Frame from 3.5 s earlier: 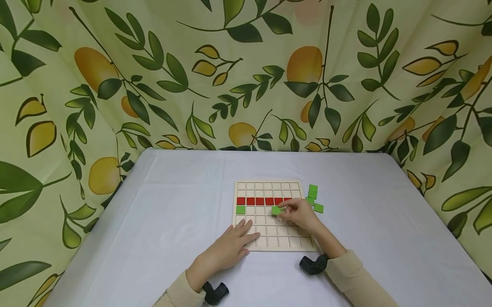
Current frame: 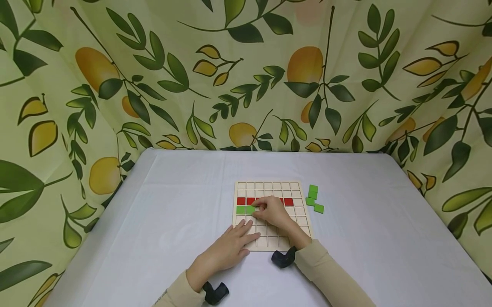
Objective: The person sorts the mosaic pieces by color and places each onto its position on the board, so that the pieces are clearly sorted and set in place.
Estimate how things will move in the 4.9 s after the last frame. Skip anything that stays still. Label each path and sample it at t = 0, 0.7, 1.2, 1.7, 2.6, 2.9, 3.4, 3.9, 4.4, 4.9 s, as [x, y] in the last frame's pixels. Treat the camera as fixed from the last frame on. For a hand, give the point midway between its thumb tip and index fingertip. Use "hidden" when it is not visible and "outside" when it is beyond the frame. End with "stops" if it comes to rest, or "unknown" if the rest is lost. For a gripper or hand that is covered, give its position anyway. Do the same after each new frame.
right hand: [254, 212] [255, 212] [260, 214] [267, 216] [290, 218] [298, 217] [308, 213] [316, 212] [324, 211] [326, 212]

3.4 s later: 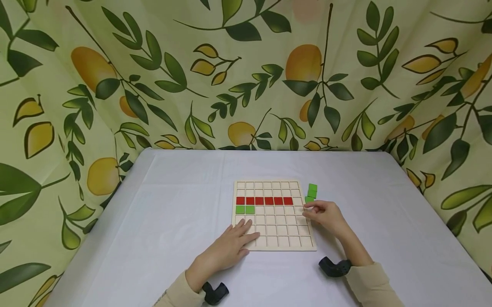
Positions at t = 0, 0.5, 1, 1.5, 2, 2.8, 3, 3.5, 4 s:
green square mosaic tile: [318, 207] [318, 207] [318, 207] [318, 207] [318, 208] [318, 207] [317, 206] [311, 204] [307, 204]
right hand: [308, 212] [315, 211] [323, 210] [325, 211] [326, 212] [326, 210] [324, 210] [318, 207] [314, 207]

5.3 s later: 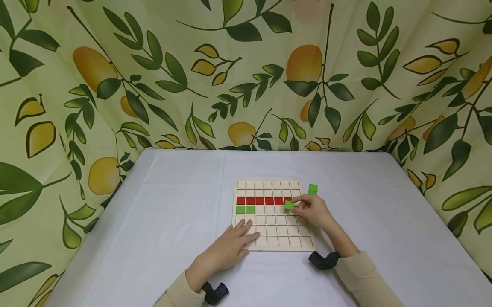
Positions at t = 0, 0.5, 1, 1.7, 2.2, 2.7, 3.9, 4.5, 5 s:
green square mosaic tile: [289, 206] [284, 207] [278, 208] [270, 209] [265, 210] [261, 210] stops
right hand: [295, 208] [290, 210] [283, 212] [274, 213] [269, 213] [266, 212] [264, 212] [268, 211] [278, 212]

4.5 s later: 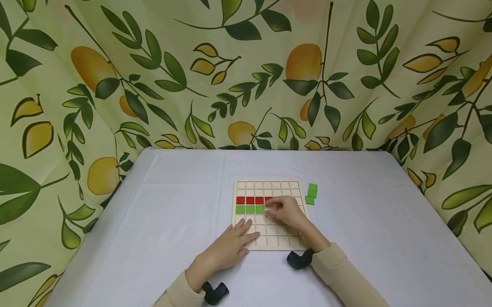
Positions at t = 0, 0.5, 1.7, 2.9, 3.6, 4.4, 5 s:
right hand: [268, 211] [277, 211] [305, 204] [314, 203] [319, 206] stops

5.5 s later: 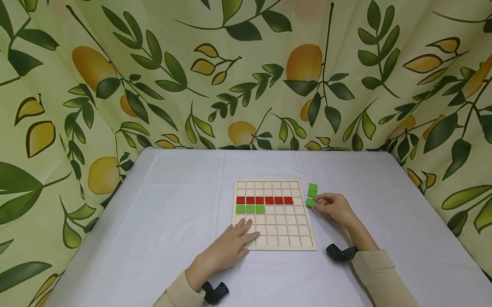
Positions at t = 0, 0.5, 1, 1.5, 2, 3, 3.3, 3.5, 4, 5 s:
green square mosaic tile: [311, 203] [307, 202] [305, 202] [301, 205] [297, 206] [288, 207] [285, 206] [284, 207] [280, 207] [273, 207]
right hand: [318, 205] [314, 205] [311, 205] [307, 208] [303, 209] [294, 209] [290, 209] [289, 209] [284, 209] [278, 209]

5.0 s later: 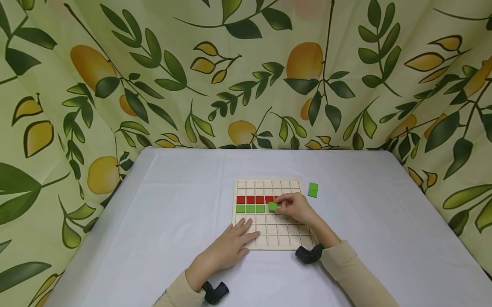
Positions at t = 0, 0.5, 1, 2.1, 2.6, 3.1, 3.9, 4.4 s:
right hand: [278, 209] [276, 211] [275, 211] [277, 210] [282, 210] [289, 207] [310, 202] [319, 196]

